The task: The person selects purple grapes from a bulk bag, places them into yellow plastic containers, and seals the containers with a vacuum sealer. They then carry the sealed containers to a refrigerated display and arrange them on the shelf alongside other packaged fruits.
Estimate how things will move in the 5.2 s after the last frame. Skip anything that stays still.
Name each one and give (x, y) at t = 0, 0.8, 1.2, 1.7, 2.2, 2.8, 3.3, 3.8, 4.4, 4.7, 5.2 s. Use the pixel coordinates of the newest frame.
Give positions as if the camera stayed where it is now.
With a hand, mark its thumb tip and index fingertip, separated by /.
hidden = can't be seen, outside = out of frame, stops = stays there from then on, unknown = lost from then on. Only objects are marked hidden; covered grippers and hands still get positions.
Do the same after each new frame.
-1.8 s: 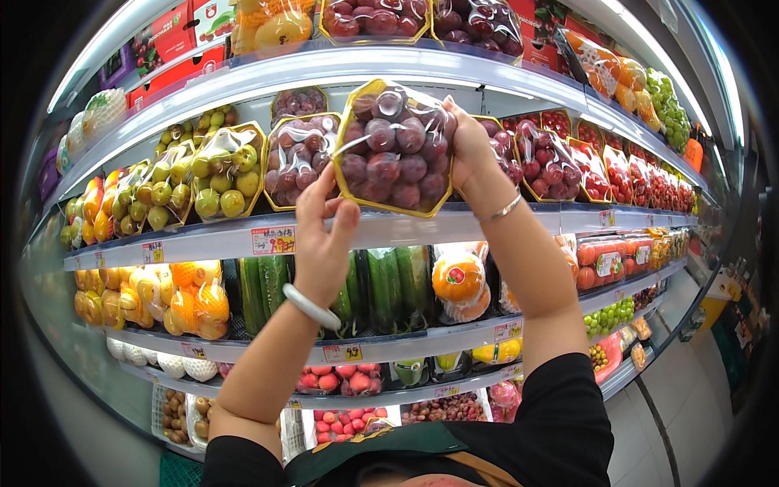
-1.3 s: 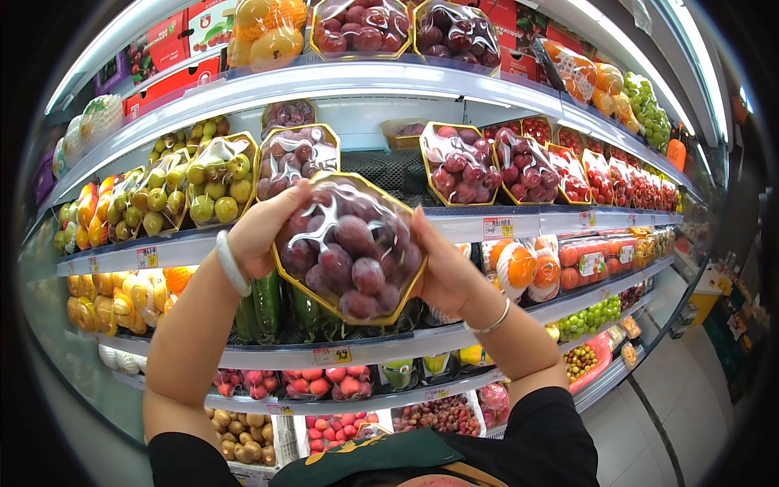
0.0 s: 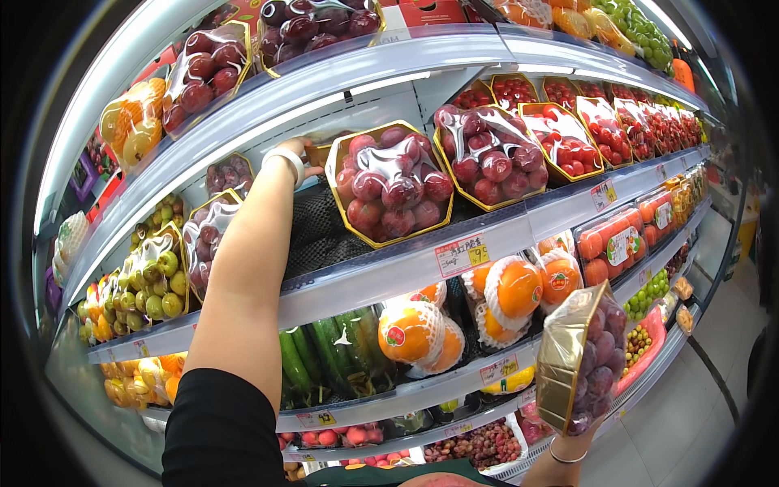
full wrapped yellow tray of plums: (584, 358) (477, 386) (477, 393) (451, 399) (442, 324) (307, 190) (317, 198) (321, 201) (318, 202) (321, 201) (296, 219)
partly filled yellow tray of reddish plums: (326, 149) (301, 142) (309, 171) (300, 162) (269, 188) (112, 390) (135, 408) (158, 423) (177, 427) (177, 439) (214, 442)
left hand: (307, 141)/(308, 142) (284, 150)/(291, 157) (292, 159)/(292, 176) (274, 177)/(299, 180) (242, 210)/(280, 209) (120, 425)/(128, 400) (134, 447)/(138, 411) (148, 458)/(152, 419) (165, 465)/(166, 432) (162, 476)/(164, 438) (188, 477)/(192, 436)
right hand: (599, 348)/(589, 316) (544, 377)/(498, 363) (546, 388)/(501, 372) (528, 385)/(476, 375) (524, 334)/(479, 307) (342, 182)/(343, 170) (344, 194)/(358, 217) (321, 147)/(339, 144) (330, 140)/(337, 140) (331, 134)/(340, 134) (296, 175)/(302, 153)

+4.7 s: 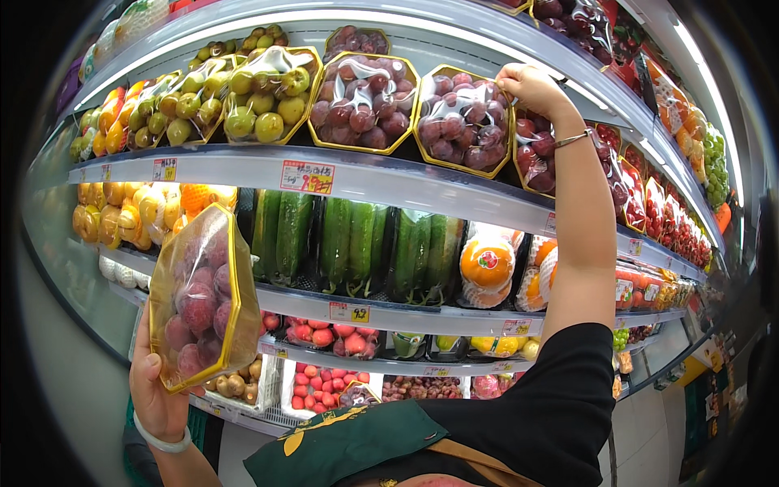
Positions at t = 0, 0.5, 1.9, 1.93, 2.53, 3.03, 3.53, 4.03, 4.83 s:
partly filled yellow tray of reddish plums: (203, 298) (246, 312) (439, 426) (462, 430) outside hidden hidden hidden hidden
yellow octagonal plum tray with white pad: (358, 396) (358, 396) outside outside outside outside hidden hidden hidden
left hand: (153, 355)/(161, 293) (189, 357)/(200, 297) (403, 444)/(420, 424) (433, 447)/(449, 429) outside outside unknown
right hand: (500, 80)/(502, 85) (477, 93)/(482, 79) outside outside outside unknown

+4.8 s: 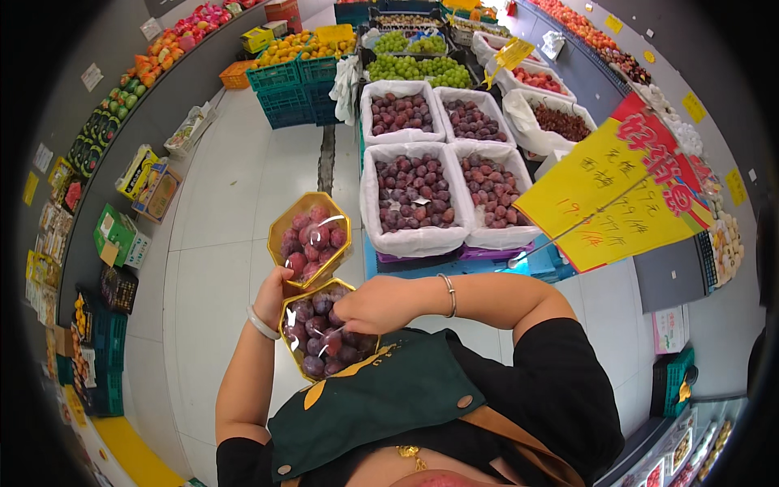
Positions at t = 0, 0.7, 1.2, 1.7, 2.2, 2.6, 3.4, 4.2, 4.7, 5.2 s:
partly filled yellow tray of reddish plums: (309, 240) (342, 148) (377, 90) (447, 100) (442, 88) (440, 81) stops
yellow octagonal plum tray with white pad: (329, 331) (295, 209) (411, 192) (423, 191) (445, 179) (453, 186) (447, 195) (514, 173) (518, 163) (512, 160)
left hand: (291, 269)/(315, 261) (310, 153)/(327, 161) (360, 93)/(365, 99) (431, 91)/(432, 95) (436, 72)/(442, 65) (443, 174)/(458, 178) (443, 173)/(474, 168) (498, 163)/(519, 164) (508, 150)/(526, 145) (503, 144)/(528, 136)
right hand: (349, 333)/(354, 319) (322, 201)/(331, 197) (441, 203)/(437, 199) (442, 203)/(450, 208) (460, 179)/(481, 178) (460, 183)/(482, 180) (468, 206)/(482, 209) (525, 185)/(536, 162) (520, 182)/(542, 171) (515, 181)/(533, 168)

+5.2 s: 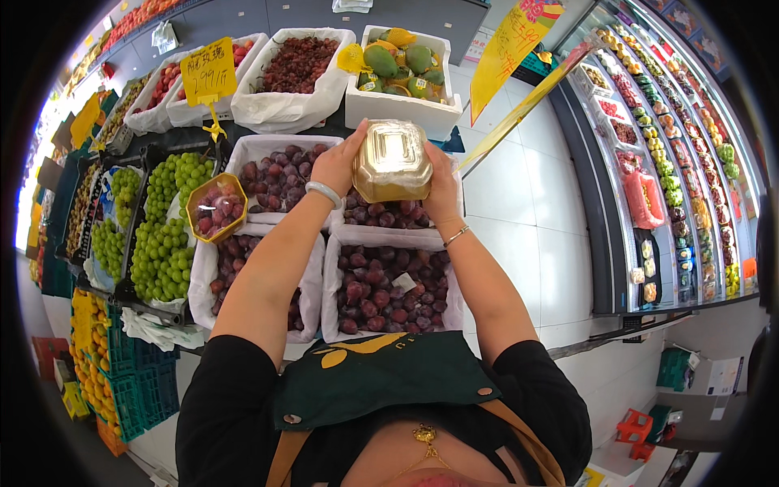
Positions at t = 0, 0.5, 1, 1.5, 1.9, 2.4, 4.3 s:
partly filled yellow tray of reddish plums: (217, 208) (217, 208) (217, 208) (217, 208) (217, 208) (219, 215) (650, 416)
yellow octagonal plum tray with white pad: (392, 161) (386, 152) (235, 259) (210, 313) (191, 303) (173, 294) (655, 401)
single purple plum: hidden hidden hidden (410, 199) (340, 209) hidden hidden
left hand: (351, 158)/(366, 123) (354, 172)/(351, 150) (230, 293)/(228, 279) (211, 344)/(209, 333) (195, 333)/(197, 328) (177, 321)/(184, 311) (654, 400)/(652, 402)
right hand: (420, 171)/(426, 146) (414, 153)/(439, 131) (407, 203)/(411, 193) (404, 212)/(411, 199) (328, 194)/(330, 195) (245, 214)/(249, 221) (592, 453)/(591, 453)

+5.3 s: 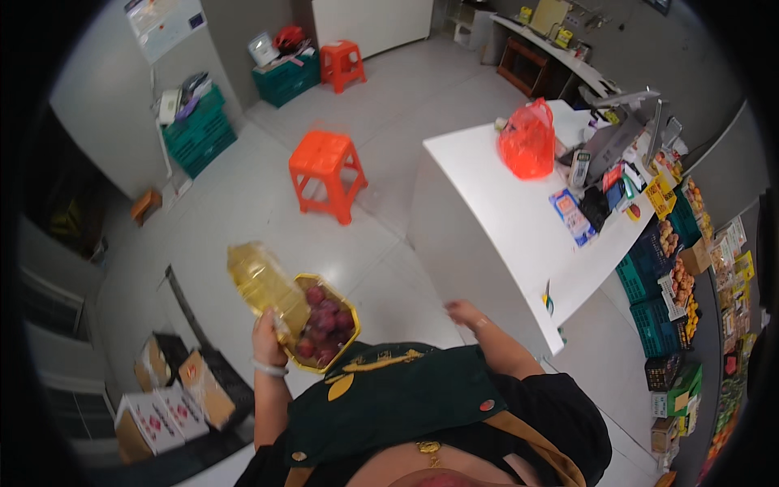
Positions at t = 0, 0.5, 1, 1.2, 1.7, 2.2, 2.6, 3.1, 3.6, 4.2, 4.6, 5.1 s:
partly filled yellow tray of reddish plums: (321, 323) (338, 143) (438, 74) (464, 67) (512, 64) (541, 51) (552, 56) (577, 70) (584, 78) (584, 70) stops
yellow octagonal plum tray with white pad: (268, 290) (330, 110) (378, 65) (380, 68) (464, 43) (495, 43) (515, 39) (549, 49) (563, 63) (574, 53) stops
single purple plum: hidden hidden (441, 91) (462, 82) (499, 69) (535, 56) (546, 58) hidden hidden hidden (597, 69) (601, 73)
left hand: (268, 307)/(280, 301) (321, 112)/(328, 117) (367, 72)/(373, 76) (371, 74)/(373, 77) (453, 45)/(456, 49) (487, 46)/(490, 48) (509, 39)/(509, 42) (543, 47)/(543, 50) (557, 60)/(557, 60) (593, 68)/(596, 70) (596, 69)/(598, 69) (600, 72)/(603, 73)
right hand: (448, 313)/(444, 310) (348, 136)/(344, 146) (446, 79)/(439, 86) (471, 73)/(464, 79) (510, 67)/(505, 69) (542, 53)/(538, 55) (553, 57)/(549, 58) (577, 70)/(574, 71) (585, 77)/(583, 82) (597, 69)/(601, 72) (599, 69)/(599, 71) (602, 74)/(602, 76)

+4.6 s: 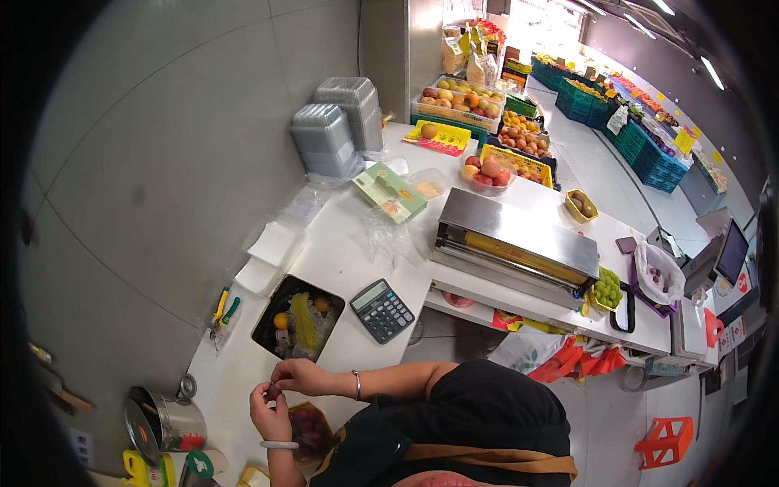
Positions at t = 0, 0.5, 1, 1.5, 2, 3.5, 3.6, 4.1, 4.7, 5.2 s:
single purple plum: (273, 391) (278, 370) (274, 370) (257, 362) (267, 362) (314, 423) (308, 414) (286, 346) (279, 315) hidden
left hand: (280, 396)/(268, 385) (279, 378)/(274, 363) (277, 378)/(270, 364) (253, 369)/(249, 354) (268, 371)/(260, 358) (275, 450)/(300, 428) (270, 441)/(293, 422) (251, 390)/(264, 386) (265, 352)/(258, 323) (221, 484)/(198, 474)
right hand: (277, 387)/(275, 382) (283, 367)/(284, 363) (278, 361)/(280, 365) (296, 331)/(294, 327) (274, 358)/(276, 359) (318, 316)/(312, 302) (321, 316)/(317, 303) (332, 301)/(331, 294) (340, 262)/(342, 259) (302, 305)/(300, 301)

